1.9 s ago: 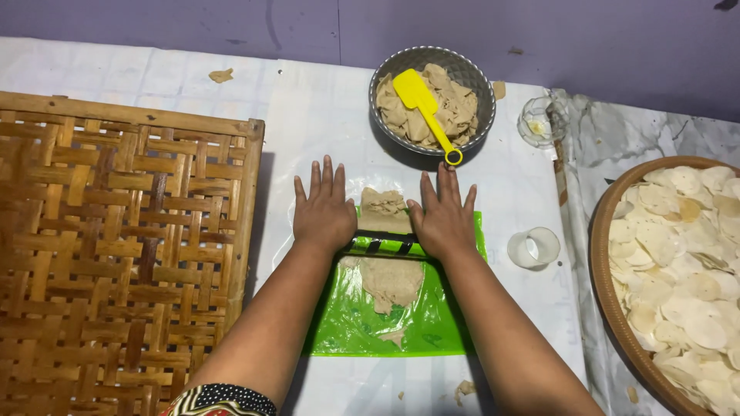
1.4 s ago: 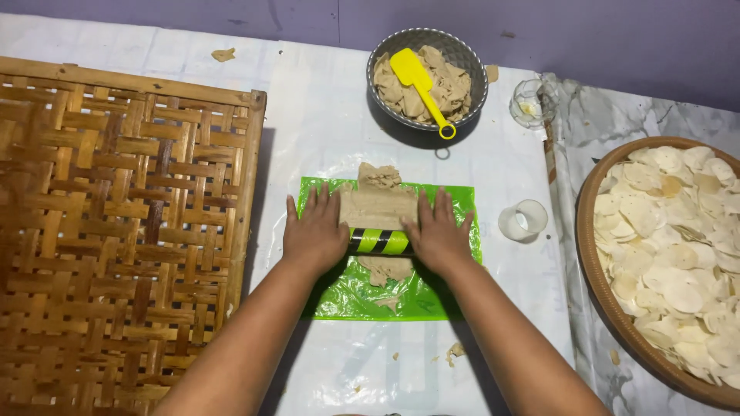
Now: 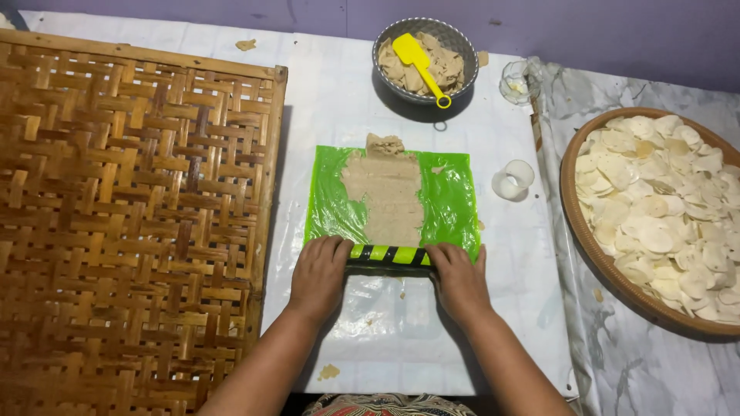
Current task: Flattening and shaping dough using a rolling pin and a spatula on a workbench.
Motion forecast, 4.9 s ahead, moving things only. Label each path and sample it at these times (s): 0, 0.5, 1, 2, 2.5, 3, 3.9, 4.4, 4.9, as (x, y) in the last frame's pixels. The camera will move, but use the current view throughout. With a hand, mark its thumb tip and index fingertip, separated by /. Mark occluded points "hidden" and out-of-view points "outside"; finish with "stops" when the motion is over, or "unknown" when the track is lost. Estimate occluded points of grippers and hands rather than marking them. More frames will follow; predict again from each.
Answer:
green and black striped rolling pin: (388, 255) (388, 236) (385, 239) (387, 253) (385, 203) (389, 185) (377, 170) (371, 205) (380, 177)
left hand: (347, 258)/(352, 242) (367, 213)/(356, 194) (358, 226)/(357, 205) (335, 262)/(347, 234) (361, 179)/(350, 158) (351, 170)/(339, 143) (358, 152)/(348, 127) (341, 218)/(333, 186) (354, 161)/(343, 141)
right hand: (431, 274)/(424, 246) (415, 220)/(434, 205) (412, 222)/(424, 204) (435, 272)/(432, 248) (405, 190)/(428, 176) (403, 184)/(425, 170) (392, 164)/(413, 140) (414, 229)/(412, 203) (404, 167)/(424, 155)

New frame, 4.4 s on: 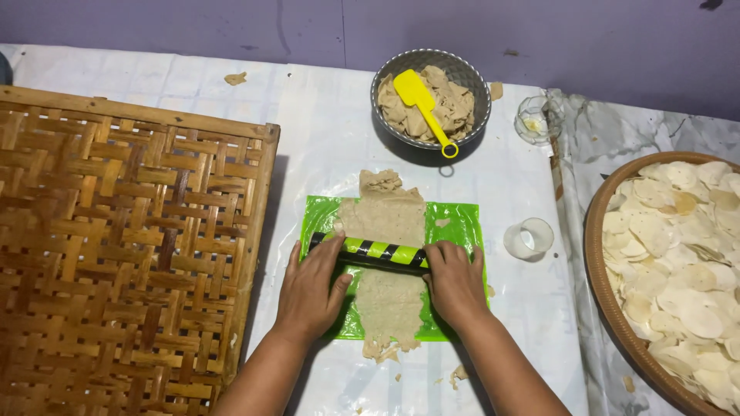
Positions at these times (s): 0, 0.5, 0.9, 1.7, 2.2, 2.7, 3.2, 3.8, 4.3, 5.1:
green and black striped rolling pin: (382, 253) (391, 222) (390, 203) (382, 232) (392, 200) (399, 217) (386, 232) (392, 255) (393, 288) (402, 334)
left hand: (351, 274)/(342, 236) (364, 207)/(352, 183) (364, 168)/(347, 146) (334, 173)/(319, 152) (310, 228)/(309, 205) (309, 215)/(312, 194) (350, 204)/(343, 178) (363, 213)/(349, 182) (361, 295)/(354, 265) (368, 349)/(367, 318)
right hand: (426, 276)/(424, 248) (416, 212)/(436, 197) (413, 173)/(433, 162) (417, 195)/(432, 181) (399, 194)/(424, 171) (416, 241)/(419, 210) (412, 207)/(423, 184) (421, 213)/(439, 191) (419, 296)/(439, 262) (441, 319)/(440, 299)

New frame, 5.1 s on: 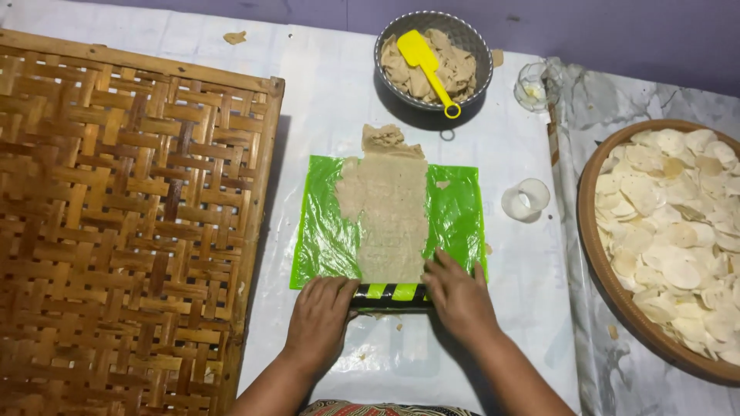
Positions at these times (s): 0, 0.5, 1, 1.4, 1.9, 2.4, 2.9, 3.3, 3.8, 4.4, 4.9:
green and black striped rolling pin: (387, 295) (332, 191) (315, 169) stops
yellow spatula: (428, 70) (413, 70) (393, 207) (376, 290) (442, 312) (453, 270) (395, 158) (421, 167) (481, 228) (480, 229) hidden
lump of beige dough trimmings: (387, 140) (387, 140) (387, 140) (387, 140) (387, 140) (387, 140) (387, 140) (387, 140) (389, 144) (347, 195) (357, 231)
left hand: (354, 310)/(353, 280) (313, 240)/(292, 217) (314, 218)/(287, 190) (311, 235)/(281, 201) (374, 324)/(367, 296) (362, 294)/(361, 278) (340, 280)/(348, 261) (345, 190)/(351, 174) (369, 149)/(373, 120) (341, 205)/(335, 197) (347, 278)/(351, 236)
right hand: (426, 280)/(427, 263) (424, 105)/(437, 96) (425, 236)/(423, 228) (397, 296)/(388, 289) (465, 327)/(460, 328) (478, 298)/(464, 271) (413, 167)/(411, 169) (441, 172)/(437, 175) (485, 248)/(493, 250) (485, 250)/(490, 252) (386, 187)/(386, 166)

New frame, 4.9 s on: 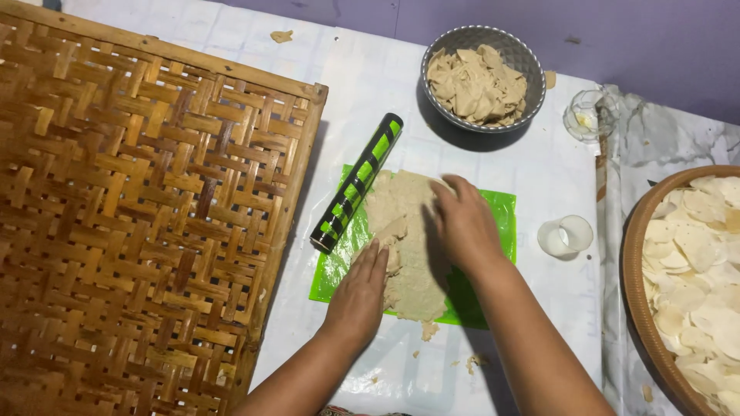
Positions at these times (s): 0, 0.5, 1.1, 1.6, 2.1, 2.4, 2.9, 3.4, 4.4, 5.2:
green and black striped rolling pin: (357, 183) (365, 188) (392, 272) (391, 247) (391, 252) (392, 263) (396, 288) (400, 325) (414, 245) (407, 186)
left hand: (375, 292)/(383, 249) (378, 284)/(386, 251) (366, 237)/(363, 214) (365, 200)/(358, 175) (367, 203)/(355, 176) (367, 231)/(353, 201) (370, 260)/(359, 228) (341, 336)/(355, 303) (365, 233)/(352, 205) (375, 119)/(370, 97)
right hand: (430, 205)/(432, 183) (398, 165)/(384, 156) (410, 287)/(423, 247) (415, 226)/(431, 200) (417, 223)/(434, 198) (416, 254)/(434, 228) (421, 263)/(429, 236) (441, 347)/(444, 317) (397, 265)/(427, 231) (433, 166)/(446, 168)

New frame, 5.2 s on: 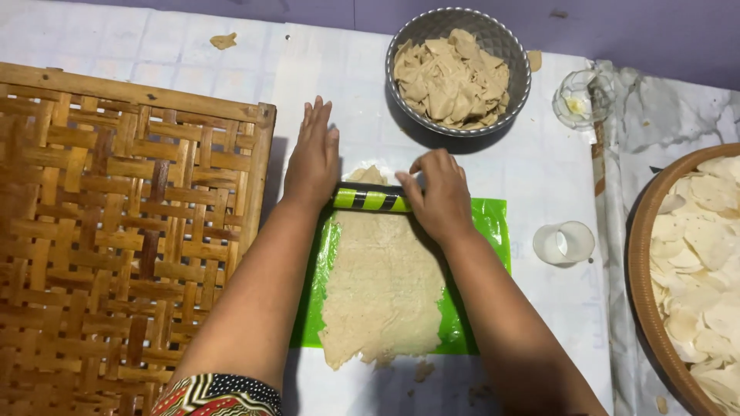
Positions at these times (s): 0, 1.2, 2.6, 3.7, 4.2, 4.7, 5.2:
green and black striped rolling pin: (372, 198) (371, 281) (388, 303) (393, 397) (388, 395) (396, 403) (395, 402)
yellow spatula: (493, 304) (493, 304) (493, 304) (502, 283) (377, 340) (499, 363) (398, 351)
left hand: (333, 130)/(328, 105) (338, 220)/(318, 186) (360, 290)/(351, 250) (345, 405)/(347, 359) (350, 415)/(349, 376) outside/(351, 380) outside/(345, 379)
right hand: (399, 174)/(415, 174) (394, 228)/(403, 200) (421, 299)/(422, 271) (521, 316)/(523, 300) (396, 343)/(392, 333) (525, 377)/(525, 374) (410, 358)/(418, 361)

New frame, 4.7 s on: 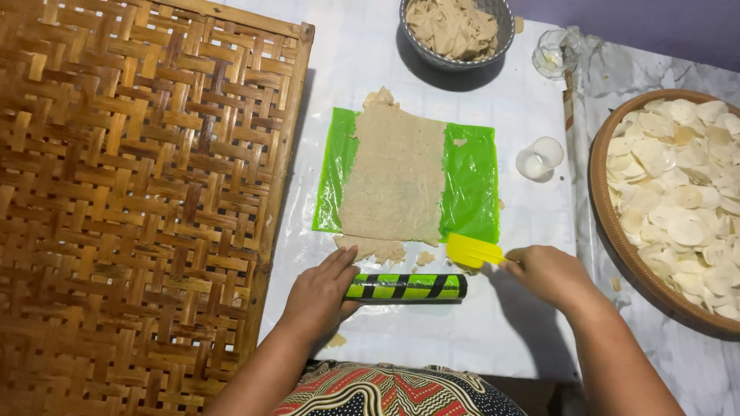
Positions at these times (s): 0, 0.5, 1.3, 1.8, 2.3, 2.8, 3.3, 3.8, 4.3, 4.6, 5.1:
green and black striped rolling pin: (398, 289) (397, 291) (369, 266) (365, 272) (367, 261) (354, 274) (349, 271) (349, 271) (382, 230) (391, 202) (369, 190)
yellow spatula: (488, 254) (399, 244) (373, 175) (420, 167) (501, 152) (397, 159) (403, 161) (403, 161) (433, 169) (477, 165) (477, 165)
strip of beige dough: (371, 248) (366, 242) (357, 176) (351, 167) (351, 167) (351, 167) (333, 165) (303, 159) (309, 152) (309, 152) hidden
left hand: (359, 303)/(357, 271) (350, 308)/(351, 272) (330, 295)/(318, 269) (329, 297)/(319, 272) (334, 297)/(321, 269) (321, 314)/(311, 294) (316, 312)/(303, 291) (317, 312)/(305, 292) (345, 267)/(330, 236) (364, 225)/(359, 191) (332, 164)/(322, 143)
right hand: (510, 264)/(510, 266) (410, 253)/(416, 259) (381, 193)/(384, 181) (429, 197)/(431, 183) (497, 173)/(496, 179) (412, 185)/(409, 186) (347, 161)/(348, 150) (334, 195)/(331, 176) (461, 201)/(468, 199) (409, 220)/(419, 175) (352, 189)/(369, 161)

